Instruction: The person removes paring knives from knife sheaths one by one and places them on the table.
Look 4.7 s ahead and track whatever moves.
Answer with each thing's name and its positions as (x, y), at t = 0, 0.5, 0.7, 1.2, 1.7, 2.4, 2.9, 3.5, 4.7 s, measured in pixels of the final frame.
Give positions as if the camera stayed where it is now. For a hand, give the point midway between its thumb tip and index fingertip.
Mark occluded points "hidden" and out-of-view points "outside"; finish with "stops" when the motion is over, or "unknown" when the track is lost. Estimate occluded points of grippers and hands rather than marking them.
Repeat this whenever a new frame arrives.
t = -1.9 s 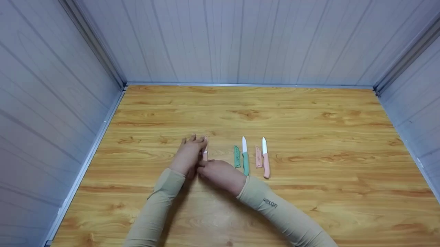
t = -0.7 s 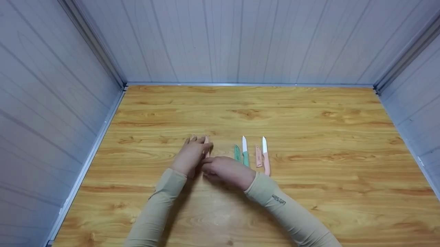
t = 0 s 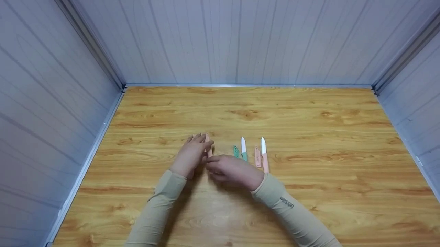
pink paring knife with white blade: (210, 152) (215, 151) (216, 152) (220, 151) (225, 148) (229, 146) (236, 144) (248, 141) (259, 144)
left hand: (208, 147) (211, 146) (213, 146) (214, 146) (218, 144) (225, 143) (232, 141) (242, 138) (257, 141)
right hand: (207, 171) (214, 172) (215, 171) (223, 170) (232, 163) (239, 159) (250, 153) (259, 145) (262, 141)

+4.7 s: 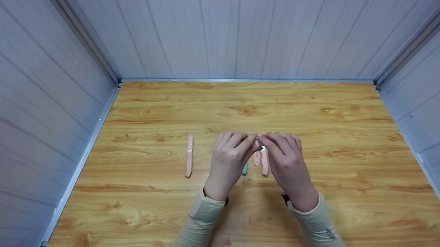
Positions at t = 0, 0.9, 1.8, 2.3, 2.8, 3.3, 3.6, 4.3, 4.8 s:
pink paring knife with white blade: (258, 142) (264, 144) (267, 142) (269, 142) (272, 142) (275, 141) (277, 140) (286, 137) (286, 135)
left hand: (256, 139) (258, 141) (257, 141) (255, 140) (254, 139) (253, 139) (253, 139) (243, 133) (244, 129)
right hand: (262, 140) (266, 140) (269, 140) (270, 139) (273, 138) (275, 137) (278, 137) (286, 134) (286, 133)

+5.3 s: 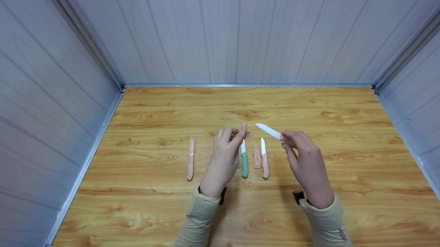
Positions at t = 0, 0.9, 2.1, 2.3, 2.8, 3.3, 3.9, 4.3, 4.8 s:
pink paring knife with white blade: (281, 137) (276, 138) (278, 146) (281, 145) (284, 148) (286, 152) (286, 156) stops
pink knife sheath: (246, 135) (244, 146) (254, 147) (257, 149) (263, 155) (275, 157) (278, 158) stops
left hand: (241, 132) (251, 143) (253, 144) (256, 146) (261, 151) (273, 150) (273, 152) (274, 154) (275, 155)
right hand: (280, 138) (270, 141) (271, 144) (276, 143) (280, 145) (283, 149) (284, 152) stops

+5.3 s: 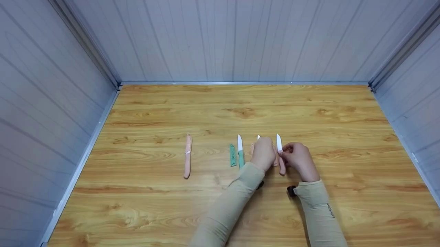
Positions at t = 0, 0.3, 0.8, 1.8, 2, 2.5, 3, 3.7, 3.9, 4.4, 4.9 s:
left hand: (271, 150) (269, 150) (268, 146) (230, 139) (220, 141) (209, 144) (200, 145) (187, 145) stops
right hand: (279, 150) (279, 150) (283, 149) (267, 145) (261, 144) (239, 145) (216, 157) (195, 176) (191, 178) (184, 175) (184, 173)

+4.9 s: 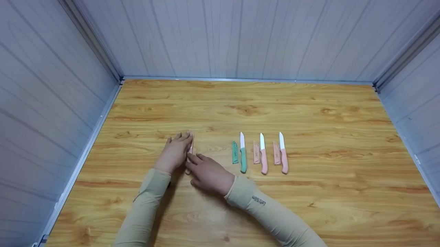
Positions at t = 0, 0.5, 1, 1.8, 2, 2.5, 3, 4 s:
pink paring knife with white blade: (191, 151) (192, 150) (193, 150) (194, 149) (193, 149) (194, 148) (196, 146) (213, 142)
pink knife sheath: (191, 139) (192, 138) (193, 139) (193, 138) (193, 138) (194, 137) (194, 135) (205, 136)
left hand: (189, 138) (189, 139) (189, 140) (189, 139) (190, 138) (194, 140) (196, 140) (210, 138)
right hand: (186, 169) (186, 165) (188, 162) (191, 166) (191, 165) (193, 164) (193, 161) (218, 149)

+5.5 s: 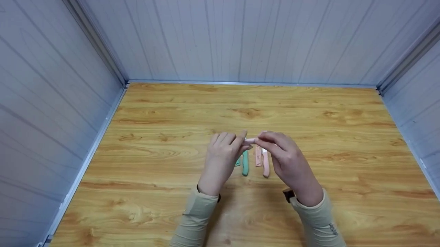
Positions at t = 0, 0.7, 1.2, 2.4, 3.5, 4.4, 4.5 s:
pink paring knife with white blade: (250, 141) (254, 140) (257, 140) (260, 140) (264, 141) stops

